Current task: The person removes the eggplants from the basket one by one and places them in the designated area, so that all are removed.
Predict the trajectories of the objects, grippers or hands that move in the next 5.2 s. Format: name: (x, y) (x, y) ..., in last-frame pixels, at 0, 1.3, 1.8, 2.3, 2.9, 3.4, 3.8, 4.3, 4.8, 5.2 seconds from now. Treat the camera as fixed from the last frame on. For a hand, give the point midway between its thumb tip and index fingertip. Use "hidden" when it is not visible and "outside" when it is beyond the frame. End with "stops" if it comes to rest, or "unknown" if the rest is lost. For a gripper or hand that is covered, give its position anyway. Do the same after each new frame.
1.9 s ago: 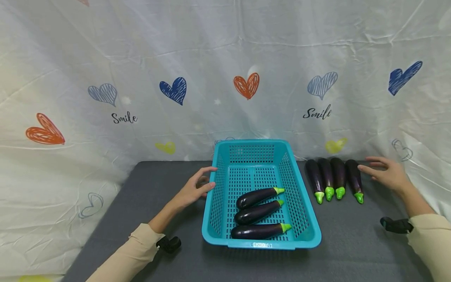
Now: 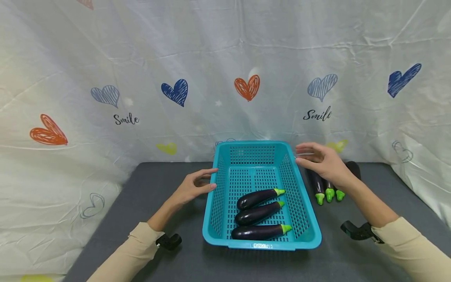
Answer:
right hand: (297, 155) (262, 155) (247, 158) (240, 158) (240, 169) (240, 175) (240, 187) (242, 194) (244, 199) (244, 198)

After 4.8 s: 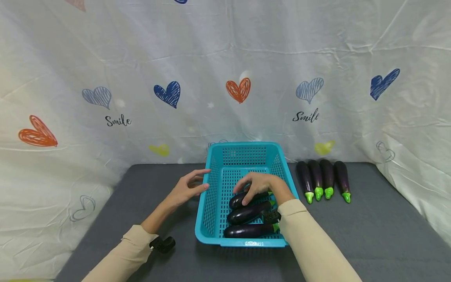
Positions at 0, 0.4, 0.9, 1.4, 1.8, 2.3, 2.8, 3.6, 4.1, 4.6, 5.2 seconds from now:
purple eggplant with green stem: (251, 197) (250, 196) (242, 182) (239, 174) (239, 168) (246, 163) (250, 157) (264, 156) (274, 155) (283, 154) (299, 158)
right hand: (237, 199) (236, 198) (228, 180) (227, 168) (230, 159) (240, 152) (247, 145) (264, 140) (273, 134) (284, 133) (301, 136)

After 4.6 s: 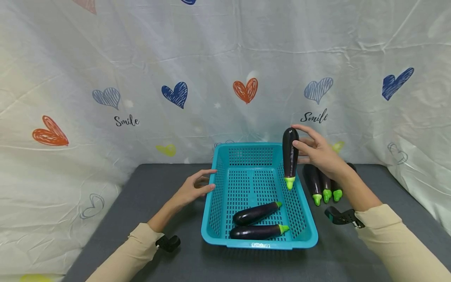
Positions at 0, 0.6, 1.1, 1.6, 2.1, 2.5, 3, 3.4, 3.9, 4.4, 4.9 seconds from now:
purple eggplant with green stem: (290, 155) (305, 159) (318, 161) (331, 170) (348, 175) (355, 177) (360, 175) (368, 174) (368, 180) (367, 181) (364, 182)
right hand: (292, 134) (309, 137) (321, 147) (333, 155) (348, 162) (355, 163) (359, 161) (364, 161) (367, 168) (368, 172) (367, 172)

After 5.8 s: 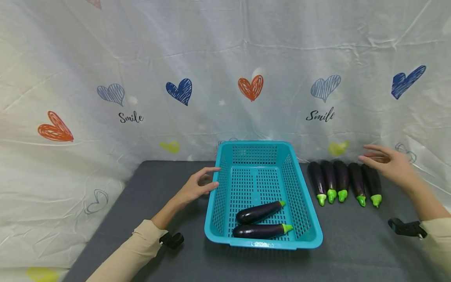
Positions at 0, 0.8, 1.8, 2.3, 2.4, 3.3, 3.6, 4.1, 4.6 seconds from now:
right hand: (360, 153) (324, 151) (286, 165) (275, 181) (272, 184) (252, 200) (250, 205) (245, 210) (245, 213)

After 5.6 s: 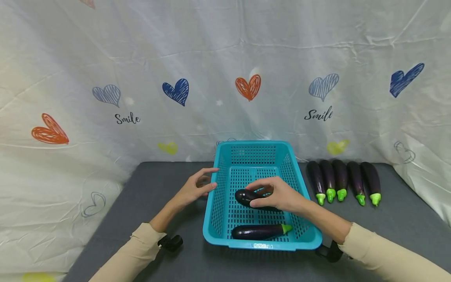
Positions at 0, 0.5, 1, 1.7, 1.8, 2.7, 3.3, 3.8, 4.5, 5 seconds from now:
purple eggplant with green stem: (259, 201) (262, 190) (271, 178) (287, 175) (289, 173) (318, 164) (326, 177) (333, 186) (342, 191) (354, 193)
right hand: (246, 198) (252, 184) (265, 169) (284, 160) (287, 156) (319, 141) (327, 152) (334, 161) (341, 175) (355, 177)

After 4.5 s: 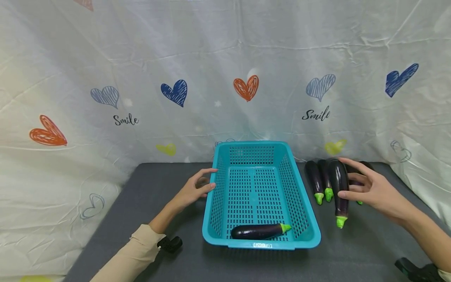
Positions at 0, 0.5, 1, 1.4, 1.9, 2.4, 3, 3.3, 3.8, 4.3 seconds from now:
purple eggplant with green stem: (340, 190) (351, 192) (371, 193) (383, 194) (389, 190) (393, 188) (390, 188) (387, 186) (386, 186) (392, 187)
right hand: (338, 174) (353, 176) (371, 178) (380, 177) (387, 172) (393, 171) (391, 174) (389, 176) (389, 177) (385, 166)

